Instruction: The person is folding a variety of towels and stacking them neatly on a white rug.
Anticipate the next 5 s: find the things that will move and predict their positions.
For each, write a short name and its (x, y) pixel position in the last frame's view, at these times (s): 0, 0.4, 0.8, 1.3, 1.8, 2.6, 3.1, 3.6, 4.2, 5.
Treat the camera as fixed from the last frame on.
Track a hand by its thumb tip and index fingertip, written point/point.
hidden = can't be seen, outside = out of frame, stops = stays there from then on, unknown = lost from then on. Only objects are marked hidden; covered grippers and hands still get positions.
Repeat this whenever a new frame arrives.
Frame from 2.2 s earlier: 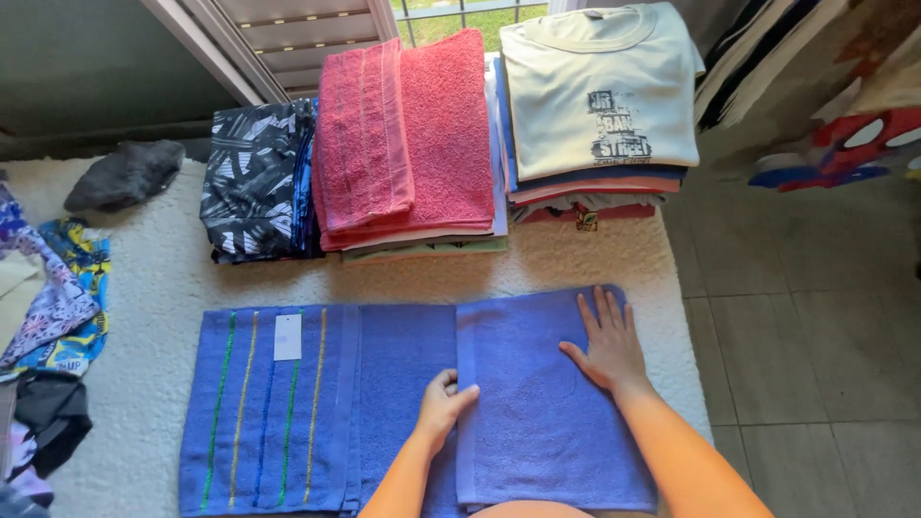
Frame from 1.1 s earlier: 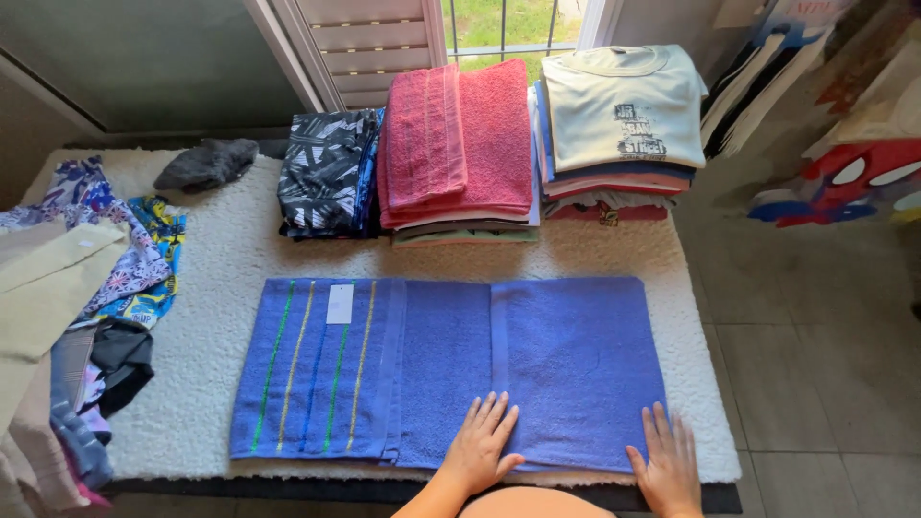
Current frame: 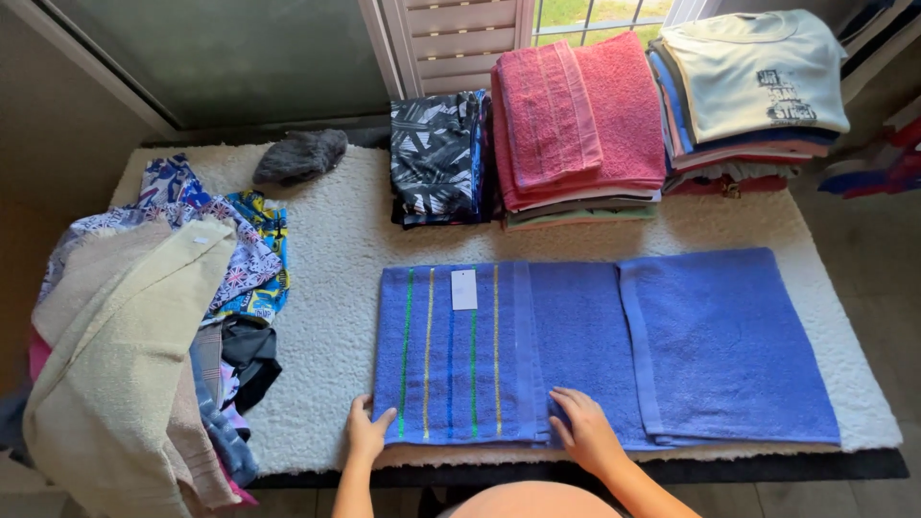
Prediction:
blue towel with stripes: (593, 353) (590, 352) (585, 357) (593, 362) (639, 351) (522, 325) (324, 320) (309, 332) (311, 345) (342, 354)
left hand: (394, 408)/(373, 395) (466, 407)/(443, 367) (506, 427)/(488, 384) (664, 375)/(649, 343) (771, 332)/(764, 276) (426, 267)/(424, 174) unknown
right hand: (551, 417)/(549, 393) (570, 414)/(575, 388) (645, 430)/(650, 387) (698, 418)/(680, 391) (713, 460)/(704, 430) (523, 400)/(530, 377) (460, 408)/(472, 383) (455, 437)/(465, 406) (509, 457)/(505, 445) (527, 429)/(519, 421)

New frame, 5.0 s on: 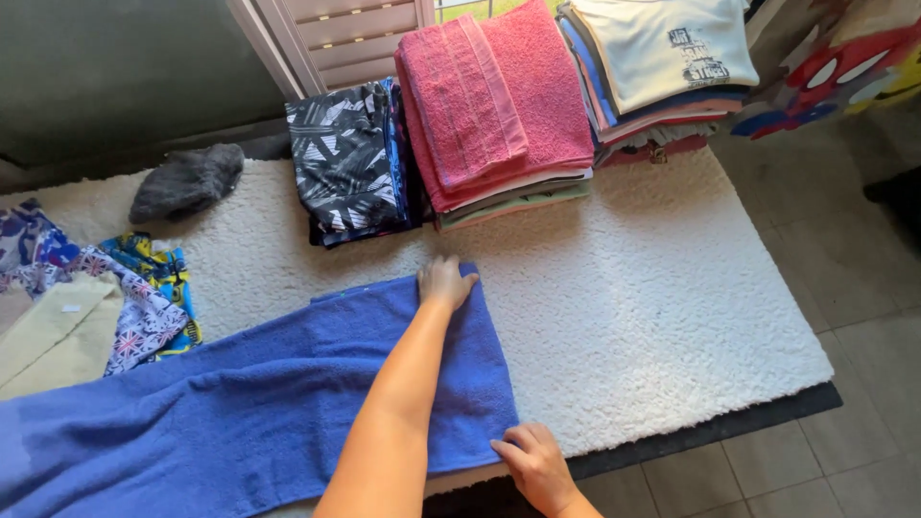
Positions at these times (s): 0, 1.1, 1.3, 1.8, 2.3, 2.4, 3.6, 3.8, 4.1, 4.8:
blue towel with stripes: (281, 410) (257, 424) (284, 421) (295, 415) (304, 410) (308, 408) (290, 416) (283, 420) (280, 420) (289, 415)
left hand: (474, 275)/(457, 268) (362, 319)/(354, 308) (291, 330)/(284, 313) (312, 313)/(309, 308) (308, 302)/(303, 302) (308, 303)/(303, 302) (424, 365)/(416, 330) (364, 378)/(327, 347) (415, 478)/(398, 426) (28, 501)/outside
right hand: (502, 449)/(492, 442) (479, 428)/(477, 402) (447, 424)/(445, 386) (324, 488)/(322, 477) (305, 507)/(303, 501) (309, 503)/(313, 501) (421, 343)/(428, 303) (434, 325)/(457, 285) (427, 455)/(425, 405) (477, 449)/(476, 399)

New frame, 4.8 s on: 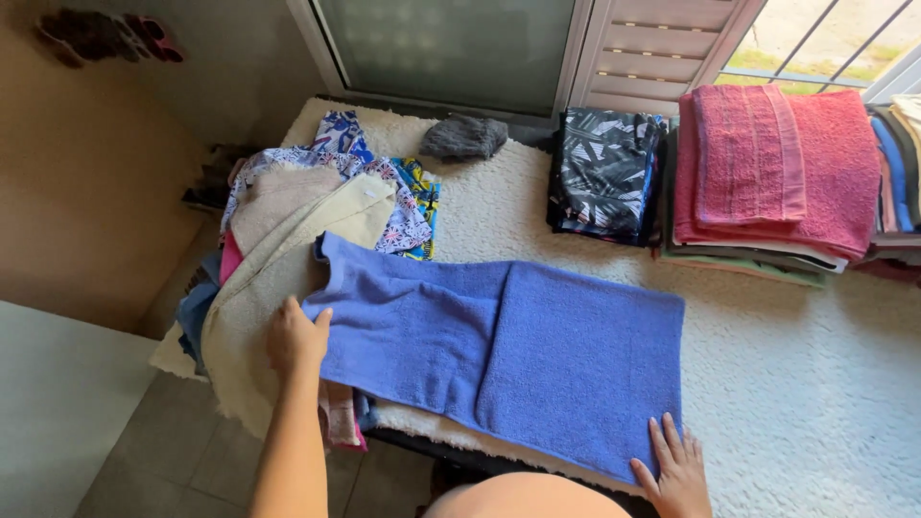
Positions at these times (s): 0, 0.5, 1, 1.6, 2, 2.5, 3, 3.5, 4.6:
blue towel with stripes: (504, 345) (536, 359) (574, 364) (603, 353) (614, 362) (625, 372) (625, 372) (629, 386) (621, 396)
left hand: (328, 310)/(287, 297) (479, 350)/(486, 321) (582, 442)/(584, 392) (543, 386)/(518, 343) (526, 424)/(500, 380) (555, 486)/(531, 435) (564, 440)/(539, 392) (555, 452)/(540, 409) (530, 279)/(517, 280)
right hand: (632, 463)/(652, 419) (562, 371)/(558, 341) (539, 324)/(528, 323) (714, 277)/(698, 268) (758, 342)/(749, 350) (761, 347)/(759, 334) (749, 426)/(742, 418) (756, 432)/(755, 439) (675, 320)/(679, 313)

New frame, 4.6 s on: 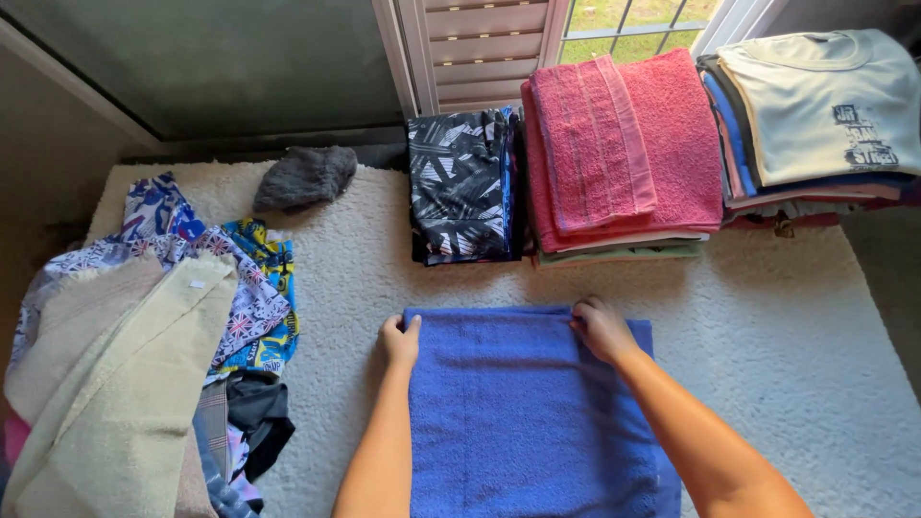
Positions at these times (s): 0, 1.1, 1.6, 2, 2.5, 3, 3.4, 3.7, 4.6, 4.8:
blue towel with stripes: (532, 417) (531, 418) (530, 417) (533, 423) (528, 415) (491, 415) (492, 417) (496, 409) (493, 423) (493, 427)
left hand: (417, 315)/(406, 317) (470, 372)/(441, 334) (465, 474)/(431, 431) (461, 488)/(419, 446) (582, 502)/(572, 447) (476, 428)/(495, 432) (500, 357)/(492, 346) (489, 341)/(482, 318) (490, 463)/(484, 444) (562, 469)/(558, 425)
right hand: (569, 322)/(571, 313) (511, 378)/(514, 330) (528, 496)/(529, 444) (632, 497)/(654, 456) (640, 451)/(640, 435) (503, 486)/(498, 440) (522, 508)/(507, 467) outside/(503, 477) outside/(552, 500) outside/(531, 498)

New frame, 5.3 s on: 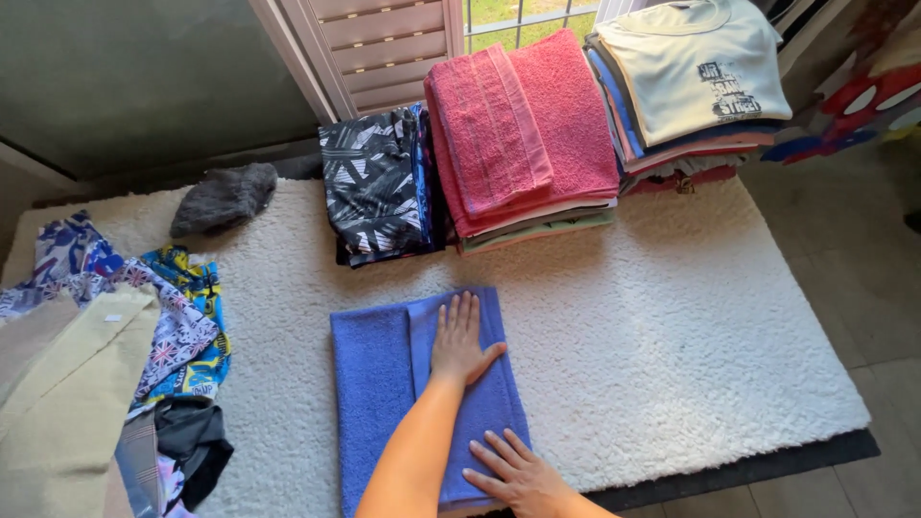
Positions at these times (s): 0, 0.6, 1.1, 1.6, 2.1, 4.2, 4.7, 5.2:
blue towel with stripes: (427, 403) (431, 403) (430, 408) (438, 417) (563, 437) (533, 121) stops
cream hand towel: (72, 410) (72, 410) (72, 410) (72, 410) (72, 410) (72, 410) (87, 386) (102, 361)
left hand: (504, 344)/(473, 298) (454, 373)/(436, 333) (379, 459)/(364, 445) (376, 480)/(365, 444) (442, 459)/(441, 421) outside unknown
right hand: (492, 504)/(462, 474) outside/(478, 501) (503, 444)/(504, 433) (515, 434)/(513, 413) (664, 383)/(644, 366) unknown

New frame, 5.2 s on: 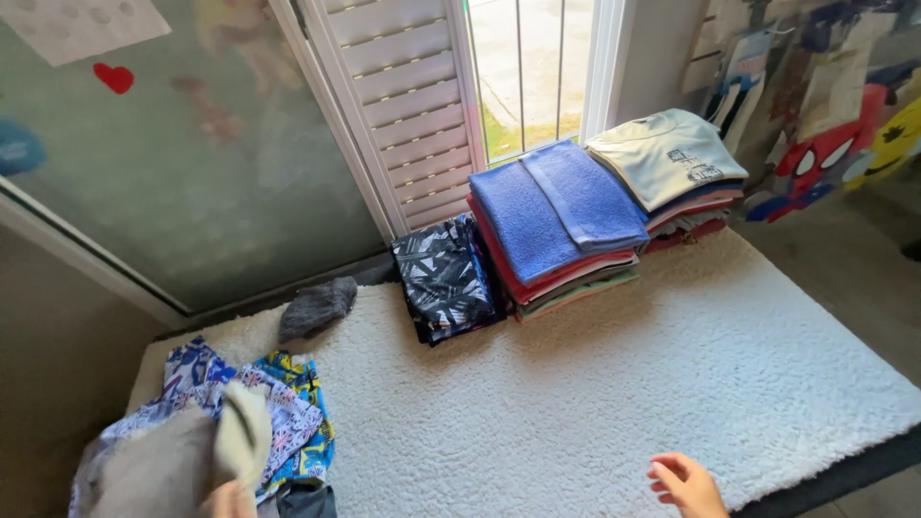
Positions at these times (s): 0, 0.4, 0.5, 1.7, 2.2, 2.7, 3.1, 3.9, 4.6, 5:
cream hand towel: (242, 439) (522, 446) (538, 445) (696, 392) (660, 393) (623, 395) (616, 316) (589, 421) (637, 457) (631, 493)
left hand: (274, 483)/(271, 469) (572, 495)/(565, 495) (588, 497)/(595, 491) (580, 432)/(588, 418) (454, 445)/(455, 437) (452, 401)/(442, 401) (446, 404)/(411, 362) outside outside unknown
right hand: (654, 465)/(650, 462) (567, 504)/(549, 478) (587, 497)/(572, 482) (782, 308)/(761, 308) (852, 309)/(837, 313) (770, 278)/(762, 264) (801, 275)/(777, 227) (781, 505)/(754, 466) (861, 467)/(841, 463) outside/(896, 503)

